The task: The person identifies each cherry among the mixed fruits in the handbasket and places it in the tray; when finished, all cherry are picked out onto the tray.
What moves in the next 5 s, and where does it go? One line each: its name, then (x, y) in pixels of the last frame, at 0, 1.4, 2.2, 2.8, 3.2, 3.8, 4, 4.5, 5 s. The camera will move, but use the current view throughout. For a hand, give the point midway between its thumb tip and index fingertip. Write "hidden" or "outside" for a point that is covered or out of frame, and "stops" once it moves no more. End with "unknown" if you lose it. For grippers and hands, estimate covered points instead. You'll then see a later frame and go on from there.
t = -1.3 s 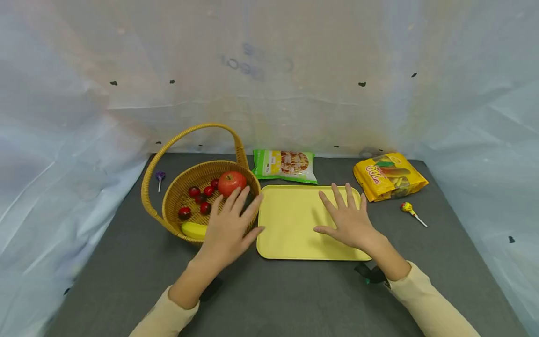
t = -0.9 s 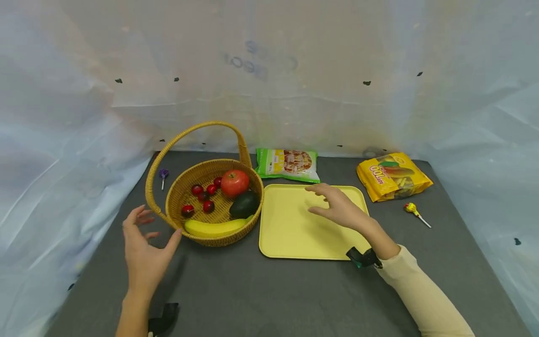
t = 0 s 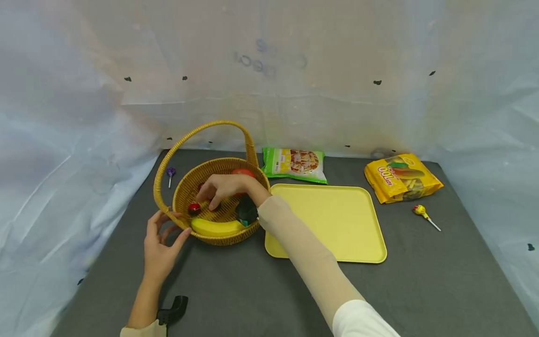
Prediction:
red cherry: hidden (258, 179) (287, 197) (283, 199) stops
red cherry: (195, 209) (195, 209) (195, 209) (195, 209) (195, 209) (195, 209) (195, 209) (199, 213) (232, 190)
right hand: (197, 204) (251, 182) (277, 201) (275, 204) (266, 181) (188, 202) (184, 209) (194, 218) (224, 194)

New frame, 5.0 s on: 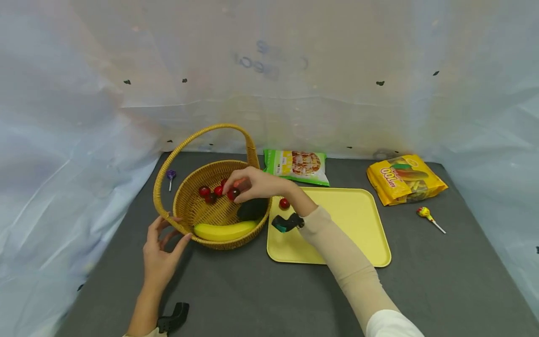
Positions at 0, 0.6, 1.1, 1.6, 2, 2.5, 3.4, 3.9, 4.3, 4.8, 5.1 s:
red cherry: (233, 194) (304, 193) (304, 201) stops
red cherry: (219, 191) (219, 191) (219, 191) (219, 191) (219, 191) (219, 191) (216, 205) (215, 212) (219, 223) (236, 197) (305, 181)
right hand: (225, 198) (296, 195) (297, 204) (296, 203) (295, 199) (230, 173) (199, 193) (204, 210) (208, 216) (228, 197) (296, 182)

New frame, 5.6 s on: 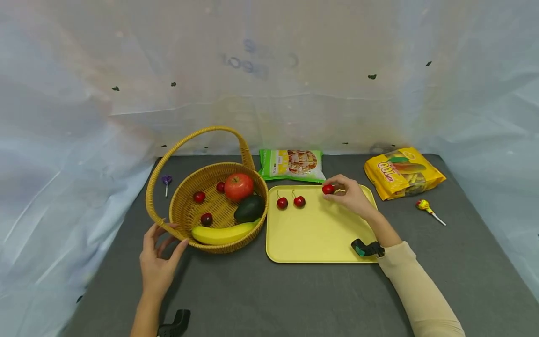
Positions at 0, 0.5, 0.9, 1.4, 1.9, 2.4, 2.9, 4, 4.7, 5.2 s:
red cherry: (328, 189) (320, 197) (318, 201) stops
red cherry: (221, 187) (221, 187) (221, 187) (221, 187) hidden hidden hidden (201, 219) (272, 186) (292, 215)
right hand: (322, 191) (315, 200) (313, 205) (303, 188) (191, 190) (183, 201) (183, 194) (196, 224) (265, 188) (284, 217)

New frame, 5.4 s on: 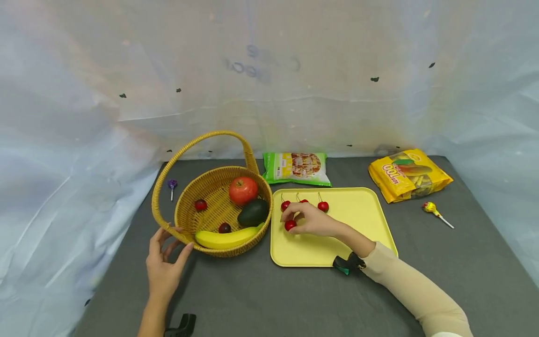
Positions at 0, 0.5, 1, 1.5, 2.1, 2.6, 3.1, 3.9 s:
dark red cherry: (225, 228) (225, 228) (225, 228) (225, 228) (224, 229) (223, 228) (240, 199) (305, 224)
right hand: (282, 228) (279, 234) (276, 228) (220, 200) (210, 229) (216, 233) (235, 203) (300, 227)

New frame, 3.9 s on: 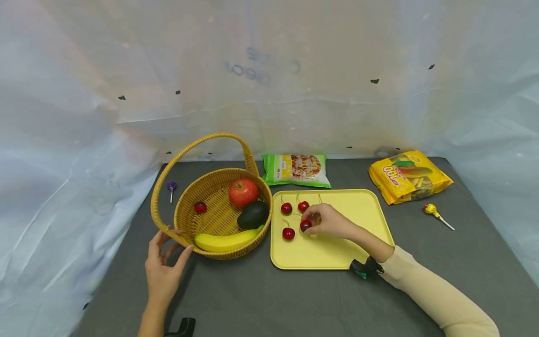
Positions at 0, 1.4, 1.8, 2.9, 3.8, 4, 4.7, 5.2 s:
red cherry: (200, 208) (200, 208) (200, 208) (216, 230) (271, 194) (311, 200) (331, 219) (330, 224)
right hand: (301, 229) (273, 200) (195, 207) (204, 230) (264, 196) (304, 201) (326, 222) (325, 227)

